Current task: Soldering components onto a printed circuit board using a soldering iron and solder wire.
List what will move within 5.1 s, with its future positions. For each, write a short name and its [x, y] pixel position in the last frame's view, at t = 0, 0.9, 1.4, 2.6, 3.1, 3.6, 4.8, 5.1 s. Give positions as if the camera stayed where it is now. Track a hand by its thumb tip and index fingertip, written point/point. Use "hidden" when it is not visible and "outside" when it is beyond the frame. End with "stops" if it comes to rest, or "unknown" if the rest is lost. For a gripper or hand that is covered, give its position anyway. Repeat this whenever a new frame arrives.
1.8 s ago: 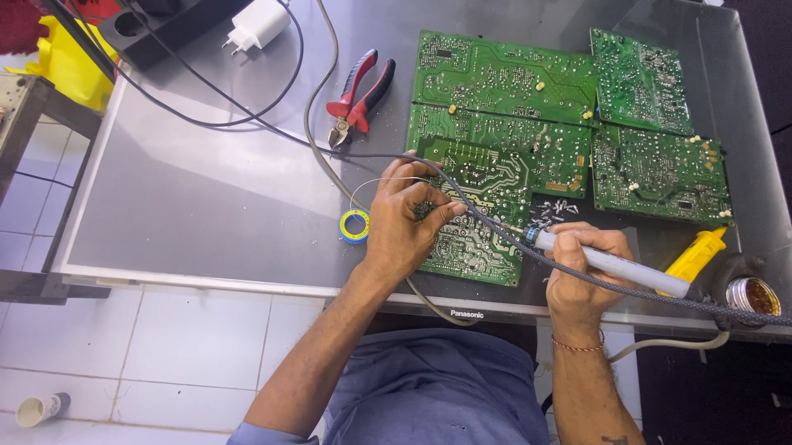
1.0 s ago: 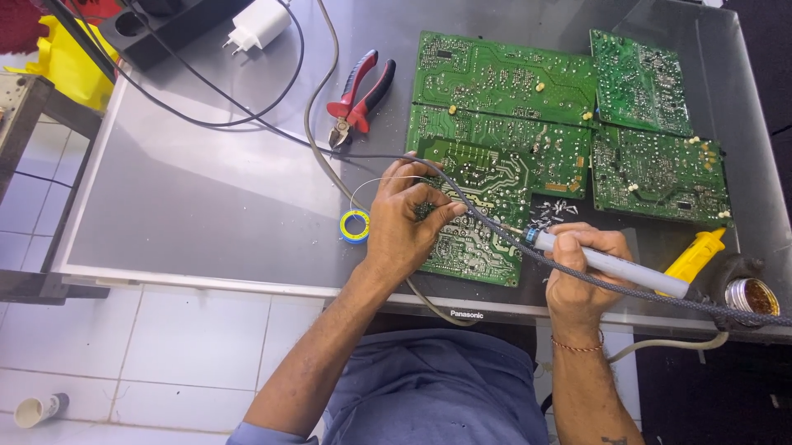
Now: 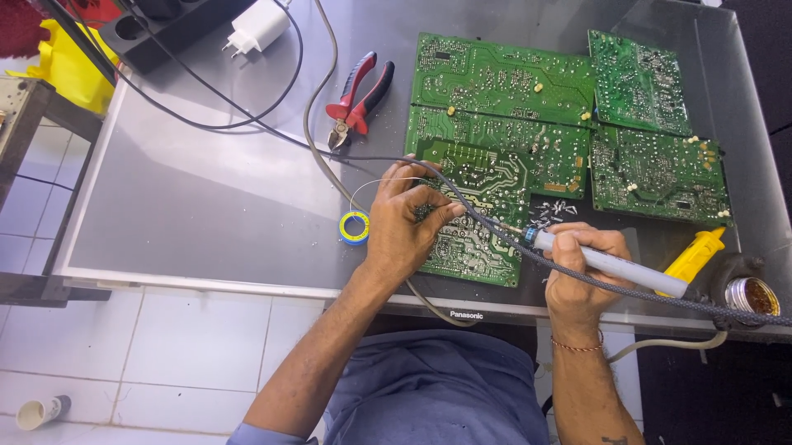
grey soldering iron: [590, 258] [589, 258] [589, 259] [610, 262] [602, 261] [602, 261] [596, 267] [593, 266]
solder wire from blue and yellow spool: [390, 179] [390, 179] [389, 178] [375, 174] [363, 179] [375, 187] [390, 187] [390, 189]
left hand: [463, 206]/[450, 203] [464, 207]/[448, 204] [463, 206]/[449, 204] [444, 202]/[442, 192] [433, 203]/[432, 196] [441, 209]/[439, 207] [456, 215]/[454, 210] [456, 214]/[455, 211]
right hand: [564, 233]/[570, 244] [563, 233]/[570, 243] [564, 235]/[571, 245] [591, 242]/[596, 248] [579, 243]/[590, 248] [579, 241]/[588, 249] [572, 247]/[580, 253] [571, 246]/[580, 252]

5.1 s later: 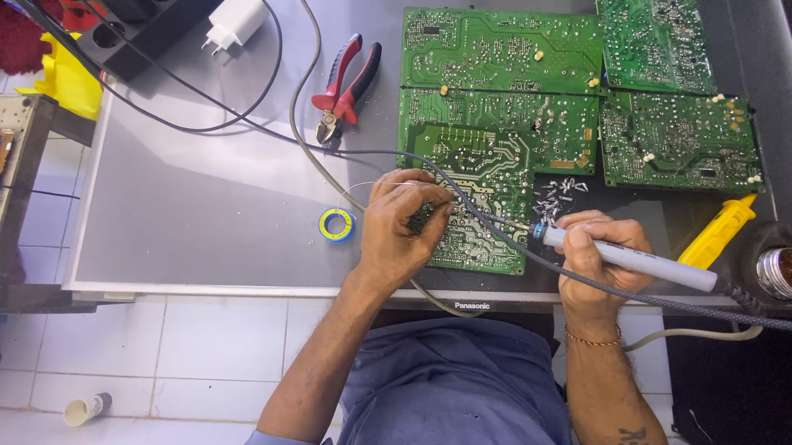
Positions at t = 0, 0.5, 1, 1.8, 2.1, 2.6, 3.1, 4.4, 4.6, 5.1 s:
grey soldering iron: [604, 251] [603, 251] [603, 252] [604, 251] [604, 251] [604, 251] [603, 251] [601, 246] [597, 247] [648, 267]
solder wire from blue and yellow spool: [380, 183] [382, 184] [380, 185] [380, 186] [380, 186] [381, 186] [379, 186] [345, 171] [342, 177] [367, 200]
left hand: [451, 205]/[450, 202] [453, 205]/[451, 199] [452, 205]/[450, 200] [455, 206]/[452, 200] [455, 207]/[451, 202] [457, 207]/[452, 203] [457, 207]/[453, 203] [408, 195]/[407, 189] [409, 196]/[406, 192] [430, 216]/[426, 218]
right hand: [579, 230]/[589, 236] [576, 232]/[587, 235] [577, 232]/[588, 235] [578, 230]/[587, 235] [580, 230]/[588, 236] [578, 230]/[589, 235] [579, 229]/[589, 236] [575, 229]/[585, 230] [571, 229]/[582, 230] [626, 246]/[630, 254]

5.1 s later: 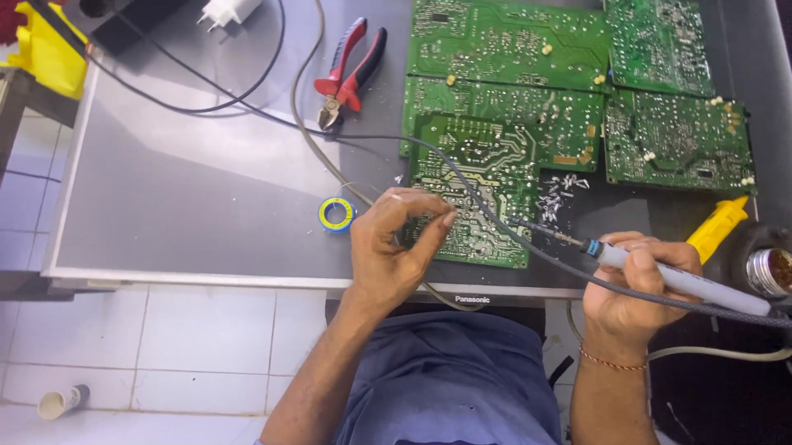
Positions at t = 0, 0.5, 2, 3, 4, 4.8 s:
grey soldering iron: [661, 274] [660, 281] [667, 267] [647, 289] [643, 286] [640, 284]
solder wire from blue and yellow spool: [386, 194] [399, 205] [391, 210] [415, 241] [419, 221] [418, 222]
left hand: [450, 213]/[447, 215] [442, 222]/[443, 219] [432, 223]/[428, 222] [481, 261]/[478, 259] [482, 242]/[478, 240] [483, 242]/[479, 240]
right hand: [640, 252]/[642, 261] [638, 263]/[643, 268] [644, 249]/[643, 255] [621, 269]/[631, 276] [615, 266]/[624, 271] [612, 265]/[622, 270]

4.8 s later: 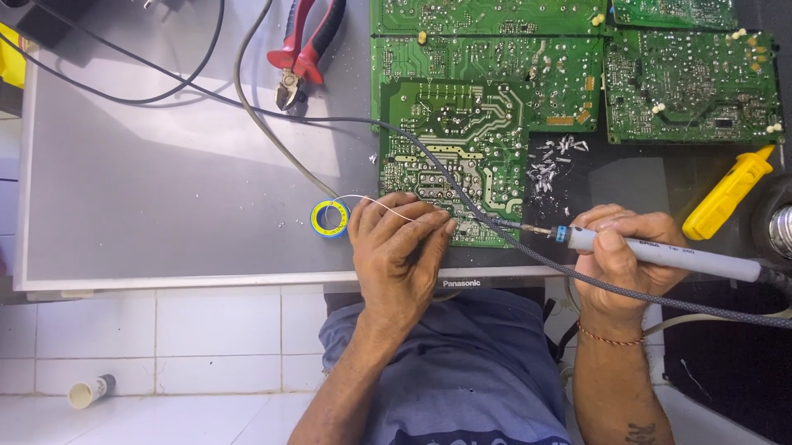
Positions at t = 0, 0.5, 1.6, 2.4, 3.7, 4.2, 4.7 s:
grey soldering iron: [634, 250] [632, 249] [630, 248] [631, 248] [624, 247] stops

